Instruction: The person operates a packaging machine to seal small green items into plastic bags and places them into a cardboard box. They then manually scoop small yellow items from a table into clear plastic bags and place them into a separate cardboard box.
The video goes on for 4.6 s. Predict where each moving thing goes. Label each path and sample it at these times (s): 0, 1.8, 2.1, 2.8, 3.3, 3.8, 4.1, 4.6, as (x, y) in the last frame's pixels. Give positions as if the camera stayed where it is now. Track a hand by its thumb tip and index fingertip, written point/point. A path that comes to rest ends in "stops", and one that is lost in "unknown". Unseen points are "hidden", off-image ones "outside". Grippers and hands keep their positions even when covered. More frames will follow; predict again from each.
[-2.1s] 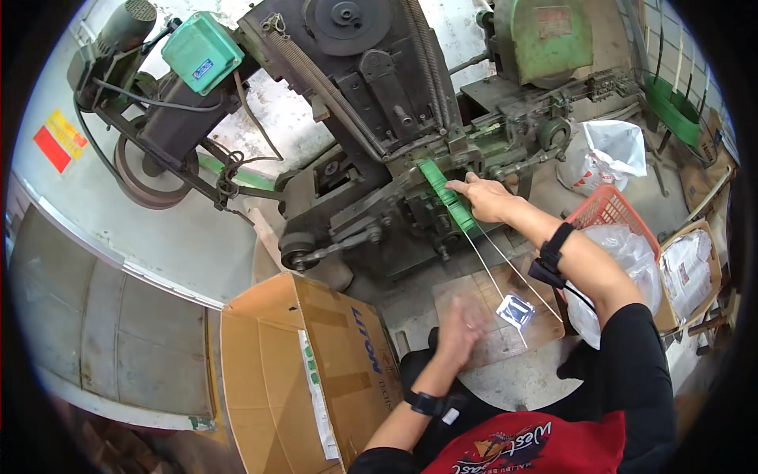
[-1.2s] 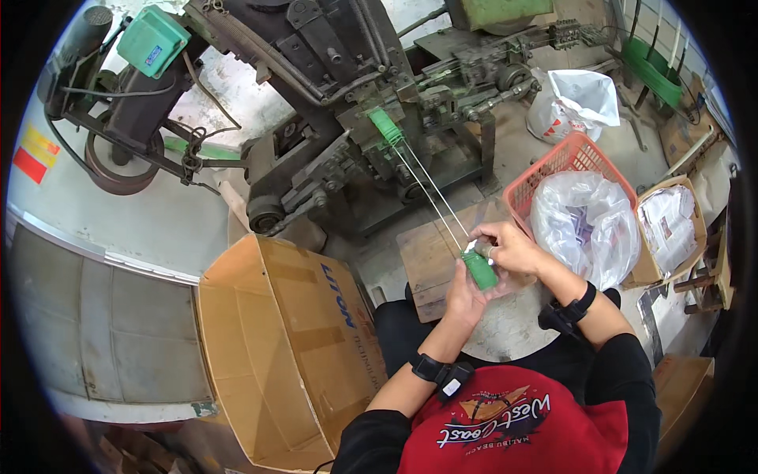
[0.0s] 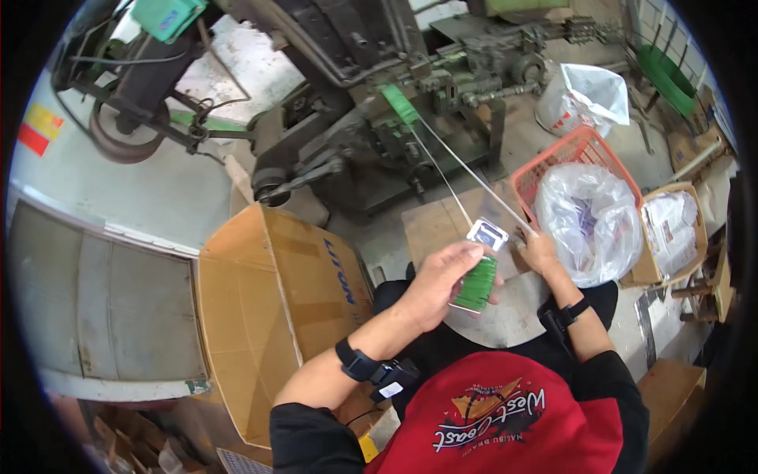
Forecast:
bunch of green paper clips: (400, 104) (400, 104) (400, 104) (400, 104) (402, 104) (459, 179) (453, 182) (494, 236)
small clear plastic box: hidden hidden hidden (431, 163) (413, 232) (473, 250) (500, 261) (516, 254)
left hand: (474, 248)/(492, 255) (257, 280)/(261, 277) (210, 199)/(223, 180) (416, 168)/(434, 162) (409, 234)/(434, 234) (465, 244)/(488, 250) (468, 254)/(496, 252) (468, 245)/(493, 237)
right hand: (518, 241)/(521, 233) (518, 226)/(520, 223) (520, 231)/(525, 229) (462, 174)/(464, 179) (424, 115)/(397, 93) (456, 145)/(444, 141) (464, 166)/(455, 155) (487, 214)/(478, 211)

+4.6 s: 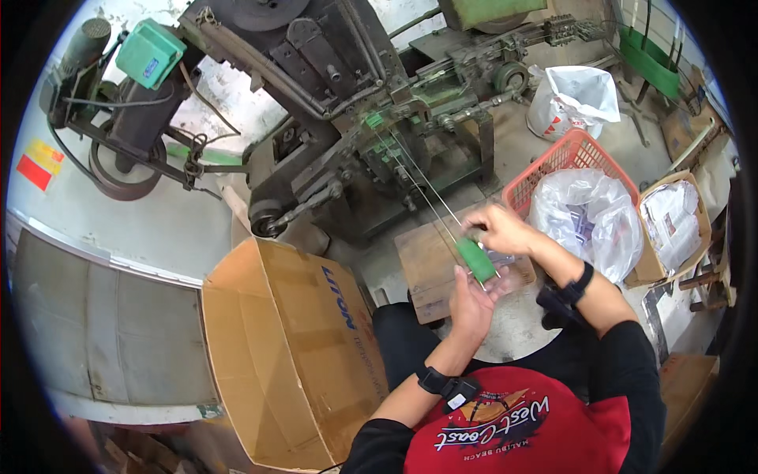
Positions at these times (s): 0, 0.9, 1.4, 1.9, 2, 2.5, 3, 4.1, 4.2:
bunch of green paper clips: (476, 260) (437, 337) (205, 326) (309, 337) (304, 320) (304, 320) hidden hidden hidden
small clear plastic box: (489, 282) (424, 342) (199, 330) (307, 338) (304, 320) (304, 320) hidden hidden hidden
left hand: (456, 267)/(482, 257) (460, 291)/(469, 305) (224, 296)/(232, 302) (332, 320)/(332, 321) (340, 317)/(339, 316) (328, 328)/(325, 325) (248, 340)/(256, 338) (655, 246)/(644, 250) (659, 246)/(648, 250)
right hand: (474, 235)/(465, 232) (507, 244)/(504, 236) (522, 239)/(521, 231) (526, 235)/(519, 229) (524, 232)/(519, 228) (511, 245)/(507, 228) (542, 278)/(541, 257) outside outside

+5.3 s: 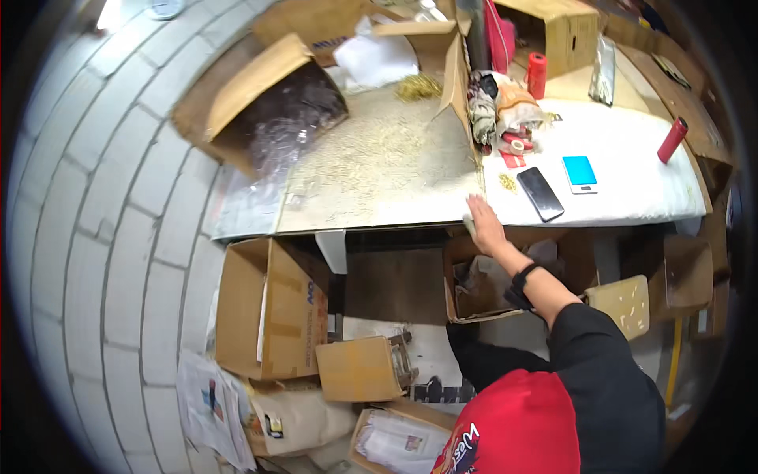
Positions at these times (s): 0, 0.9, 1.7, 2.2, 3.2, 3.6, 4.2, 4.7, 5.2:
small clear plastic box: hidden hidden (273, 230) (270, 224) (357, 282) (355, 284) (349, 290) stops
bunch of gold paper clips: hidden hidden hidden hidden hidden (329, 261) (347, 292) stops
left hand: (412, 467)/(415, 463) (283, 317)/(289, 321) (269, 230)/(266, 232) (274, 221)/(272, 211) (350, 266)/(361, 268) (346, 265)/(361, 270) (347, 278)/(359, 283) (339, 283)/(347, 285) (345, 281)/(350, 282)
right hand: (469, 221)/(473, 201) (454, 172)/(463, 157) (443, 187)/(455, 174) (426, 177)/(436, 161) (327, 215)/(329, 199) (336, 251)/(329, 236) (348, 290)/(339, 282) (397, 205)/(406, 191) (360, 211)/(359, 197)

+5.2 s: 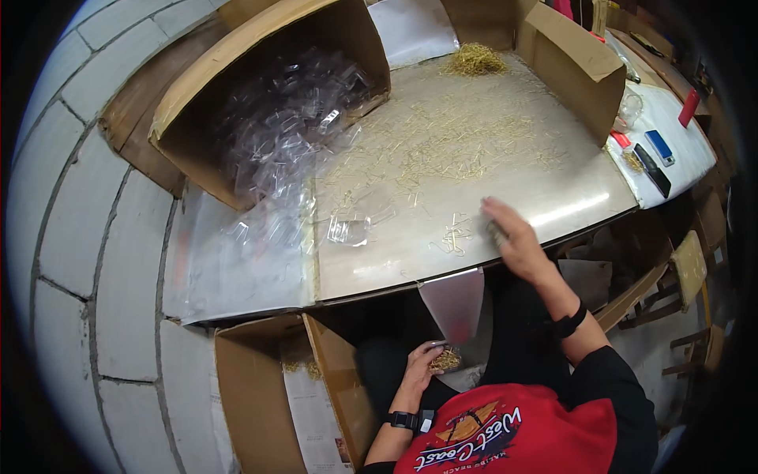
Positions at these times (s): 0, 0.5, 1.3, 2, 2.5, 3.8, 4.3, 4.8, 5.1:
small clear plastic box: (444, 357) (459, 352) (466, 360) (461, 346) (459, 340) (453, 352) (450, 348) (451, 336) (450, 334)
bunch of gold paper clips: (444, 359) (459, 352) (465, 361) (459, 348) (460, 340) (452, 355) (446, 352) (451, 337) (451, 334)
left hand: (438, 347)/(443, 345) (439, 331)/(453, 333) (451, 341)/(465, 342) (443, 319)/(463, 323) (438, 326)/(459, 317) (436, 333)/(450, 323) (427, 332)/(442, 322) (428, 326)/(442, 320) (441, 326)/(442, 316)
right hand: (488, 230)/(481, 207) (460, 223)/(455, 203) (502, 338)/(484, 330) (482, 353)/(462, 338) (483, 338)/(476, 317) (456, 354)/(457, 344) (463, 363)/(450, 339) (486, 337)/(483, 312) (486, 339)/(480, 317)

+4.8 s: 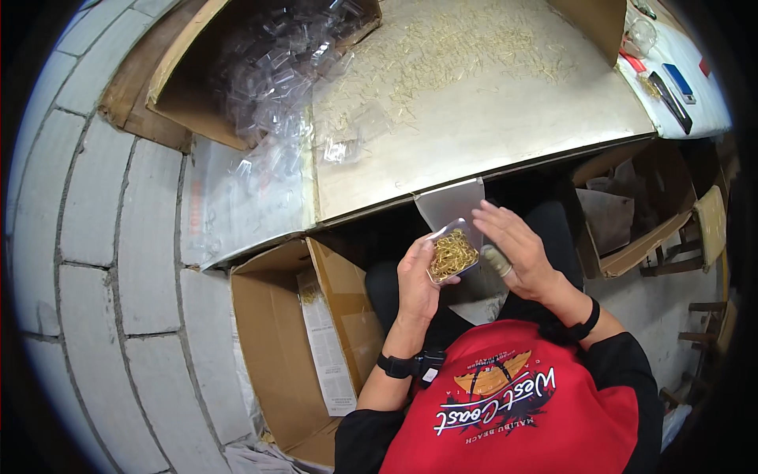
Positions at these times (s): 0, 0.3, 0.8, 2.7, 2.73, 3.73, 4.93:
small clear plastic box: (451, 254) (451, 251) (256, 276) hidden hidden hidden (308, 317)
bunch of gold paper clips: (451, 255) (453, 251) (256, 276) hidden hidden hidden (308, 317)
small clear plastic box: (341, 152) (341, 152) hidden (344, 154) (347, 153) (333, 157) (362, 194)
left hand: (426, 242)/(441, 237) (438, 242)/(441, 232) (261, 261)/(268, 251) (332, 158)/(322, 165) (333, 158)/(322, 165) (331, 163)/(323, 173) (348, 182)/(361, 171)
right hand: (485, 254)/(479, 224) (485, 257)/(476, 230) (492, 240)/(477, 223) (460, 128)/(455, 104) (465, 121)/(464, 96) (356, 132)/(355, 125) (374, 166)/(362, 159)

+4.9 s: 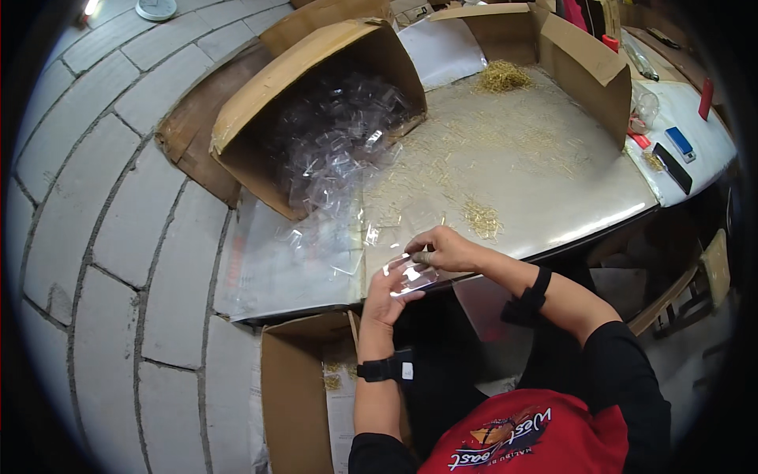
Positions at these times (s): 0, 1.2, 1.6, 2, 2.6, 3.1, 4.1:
small clear plastic box: (410, 275) (494, 349) (487, 358) (491, 351) (494, 353) (482, 354) (478, 335)
bunch of gold paper clips: (481, 217) (493, 348) (487, 358) (491, 350) (494, 352) (483, 355) (479, 334)
left hand: (400, 263)/(410, 254) (472, 331)/(491, 330) (480, 342)/(487, 339) (476, 334)/(488, 333) (481, 333)/(496, 335) (465, 334)/(482, 336) (455, 330)/(471, 319)
right hand: (422, 251)/(411, 244) (502, 303)/(485, 284) (504, 354)/(491, 347) (447, 259)/(442, 242) (521, 340)/(506, 328) (496, 345)/(489, 328) (497, 359)/(495, 345)

